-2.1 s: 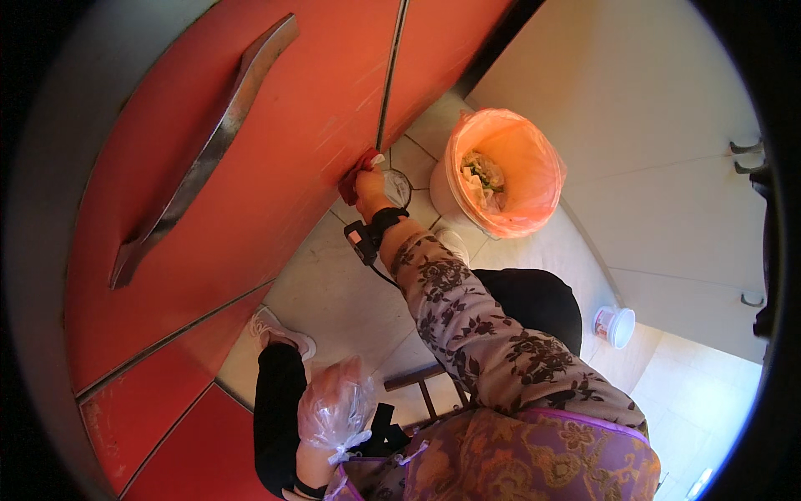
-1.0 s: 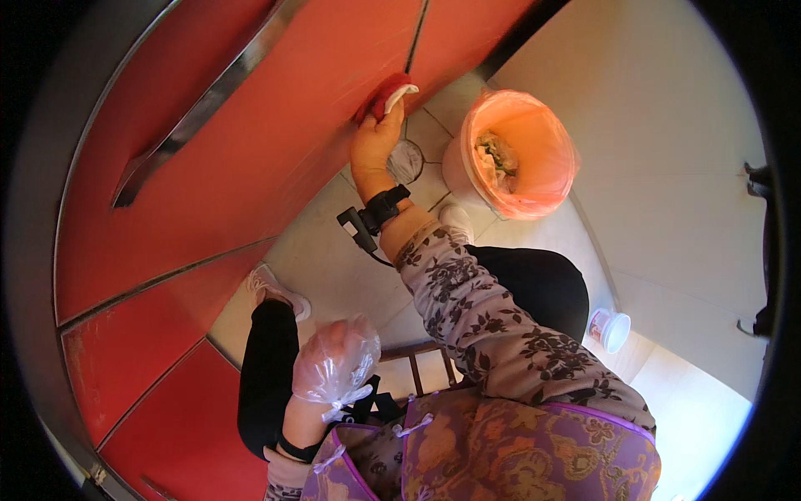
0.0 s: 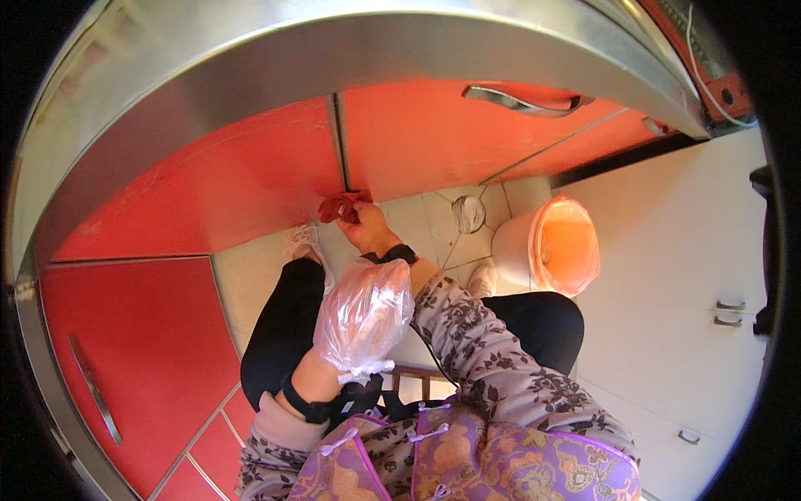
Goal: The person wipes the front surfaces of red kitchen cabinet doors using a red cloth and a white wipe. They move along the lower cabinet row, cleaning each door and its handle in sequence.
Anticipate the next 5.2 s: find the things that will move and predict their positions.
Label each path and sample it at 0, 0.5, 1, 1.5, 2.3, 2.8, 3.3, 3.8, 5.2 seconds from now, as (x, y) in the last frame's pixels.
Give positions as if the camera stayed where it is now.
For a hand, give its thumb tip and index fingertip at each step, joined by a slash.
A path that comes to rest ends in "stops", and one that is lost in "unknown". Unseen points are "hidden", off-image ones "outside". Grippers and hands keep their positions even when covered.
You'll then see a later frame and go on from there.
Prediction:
red cloth with white wipe: (342, 207) (320, 202) (314, 182) (296, 251) (316, 260) (322, 260) (328, 268) (327, 261) (299, 268)
left hand: (392, 295)/(406, 271) (277, 270)/(262, 250) (274, 255)/(270, 238) (247, 273)/(284, 233) (307, 276)/(311, 259) (291, 271)/(305, 260) (313, 278)/(311, 266) (338, 285)/(320, 266) (334, 310)/(294, 275)
right hand: (340, 216)/(341, 209) (331, 197)/(331, 187) (326, 173)/(319, 161) (301, 240)/(293, 215) (307, 258)/(301, 237) (321, 237)/(310, 232) (321, 239)/(311, 242) (321, 237)/(314, 244) (311, 267)/(296, 252)

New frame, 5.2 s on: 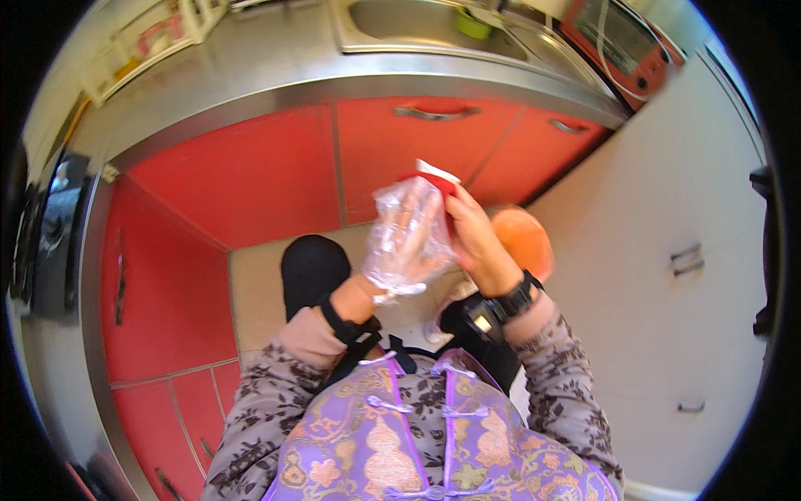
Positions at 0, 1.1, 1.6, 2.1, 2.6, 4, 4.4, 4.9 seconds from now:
red cloth with white wipe: (428, 190) (230, 154) (362, 75) (449, 107) (482, 99) (511, 171) (530, 162) (500, 163)
left hand: (443, 247)/(431, 191) (238, 152)/(248, 157) (343, 62)/(337, 44) (438, 117)/(453, 101) (484, 128)/(486, 101) (506, 146)/(498, 131) (508, 207)/(538, 163) (492, 169)/(493, 157)
right hand: (438, 195)/(426, 176) (530, 125)/(509, 116) (545, 166)/(541, 161) (537, 157)/(530, 151) (540, 153)/(535, 150) (526, 171)/(523, 161) (536, 167)/(533, 156) (528, 163)/(517, 156)

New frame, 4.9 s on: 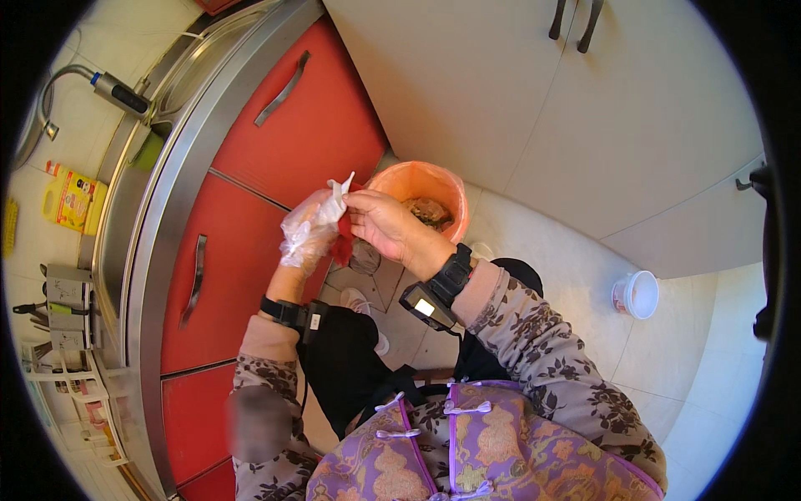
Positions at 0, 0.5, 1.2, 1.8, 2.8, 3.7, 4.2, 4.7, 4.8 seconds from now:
red cloth with white wipe: (334, 213) (224, 204) (296, 226) (297, 175) (308, 152) (299, 205) (247, 186) (249, 175) (254, 134)
left hand: (339, 218)/(335, 201) (238, 237)/(222, 194) (305, 235)/(296, 219) (306, 201)/(302, 173) (318, 166)/(314, 148) (308, 225)/(305, 206) (255, 216)/(250, 182) (255, 208)/(249, 171) (257, 171)/(252, 133)
right hand: (344, 197)/(335, 196) (367, 172)/(360, 174) (359, 166)/(350, 167) (342, 190)/(333, 194) (330, 181)/(323, 188) (324, 198)/(318, 200) (315, 186)/(311, 189) (332, 185)/(327, 188) (335, 184)/(330, 186)

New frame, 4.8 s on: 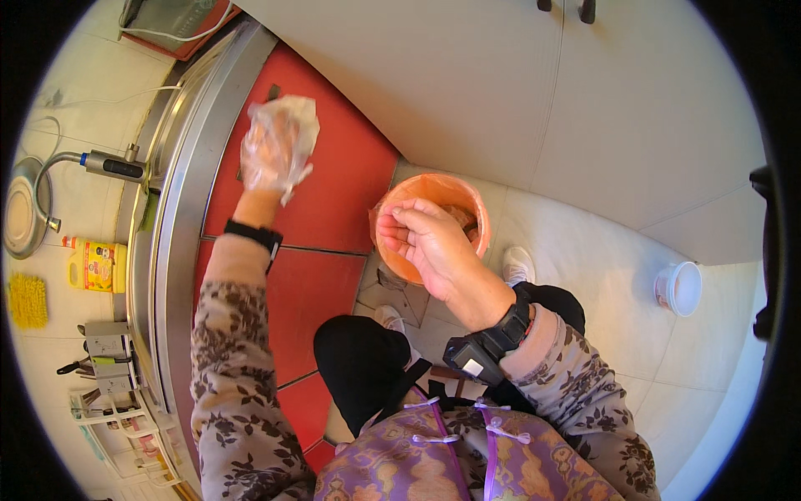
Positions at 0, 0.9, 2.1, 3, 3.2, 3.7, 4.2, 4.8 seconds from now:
red cloth with white wipe: (290, 125) (217, 323) (188, 253) (236, 52) (260, 62) (203, 229) (197, 252) (216, 146)
left hand: (295, 167)/(287, 125) (218, 342)/(193, 326) (198, 275)/(183, 238) (257, 85)/(252, 40) (273, 80)/(263, 38) (216, 241)/(208, 209) (221, 282)/(199, 239) (242, 179)/(222, 133)
right hand: (396, 208)/(389, 209) (396, 226)/(389, 226) (399, 223)/(395, 225) (398, 210)/(391, 211) (414, 202)/(410, 205) stops

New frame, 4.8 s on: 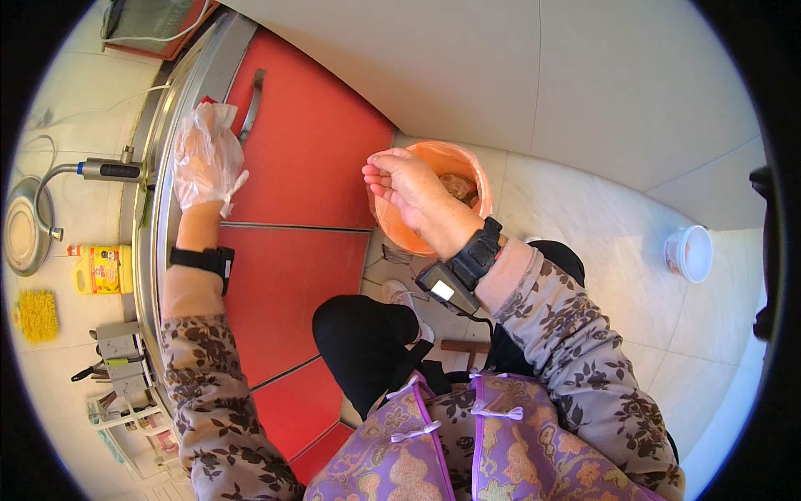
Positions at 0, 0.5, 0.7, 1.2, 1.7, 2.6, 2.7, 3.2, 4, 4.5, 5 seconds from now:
red cloth with white wipe: (215, 125) (184, 277) (185, 294) (202, 304) (254, 319) (240, 290) (243, 290) (250, 306) (239, 308) (244, 304) (241, 310)
left hand: (237, 152)/(220, 115) (200, 290)/(177, 267) (203, 307)/(183, 284) (210, 321)/(192, 291) (262, 343)/(247, 311) (249, 316)/(230, 276) (253, 319)/(235, 281) (258, 331)/(239, 295) (247, 333)/(230, 296) (259, 329)/(237, 290) (255, 333)/(232, 295)
right hand: (374, 157)/(372, 158) (380, 162)/(377, 165) (386, 165)/(384, 167) (340, 201)/(338, 203) (289, 150)/(290, 147) (276, 123)/(281, 123) (280, 120)/(286, 120) (282, 136)/(288, 137) (270, 135)/(271, 139) (278, 130)/(276, 138) (261, 162)/(264, 162)

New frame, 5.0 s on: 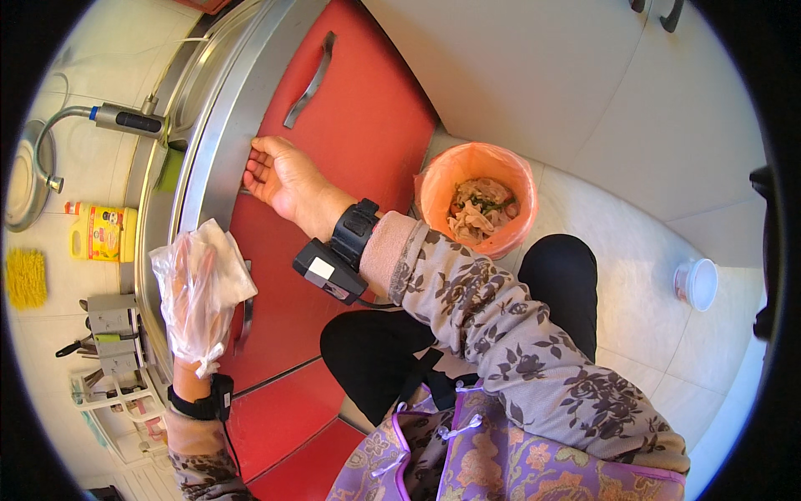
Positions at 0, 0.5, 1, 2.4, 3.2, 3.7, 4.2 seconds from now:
red cloth with white wipe: (218, 263) (224, 234) (216, 187) (221, 345) (224, 349) (217, 340) (215, 333)
left hand: (227, 287)/(211, 247) (228, 254)/(220, 220) (224, 209)/(210, 177) (230, 351)/(213, 334) (237, 362)/(220, 339) (229, 353)/(213, 329) (226, 348)/(210, 322)
right hand: (253, 141)/(256, 141) (317, 200)/(316, 195) (367, 197)/(365, 194) (300, 190)/(293, 169) (299, 107)/(285, 81) (304, 100)/(292, 74) (304, 84)/(294, 55)

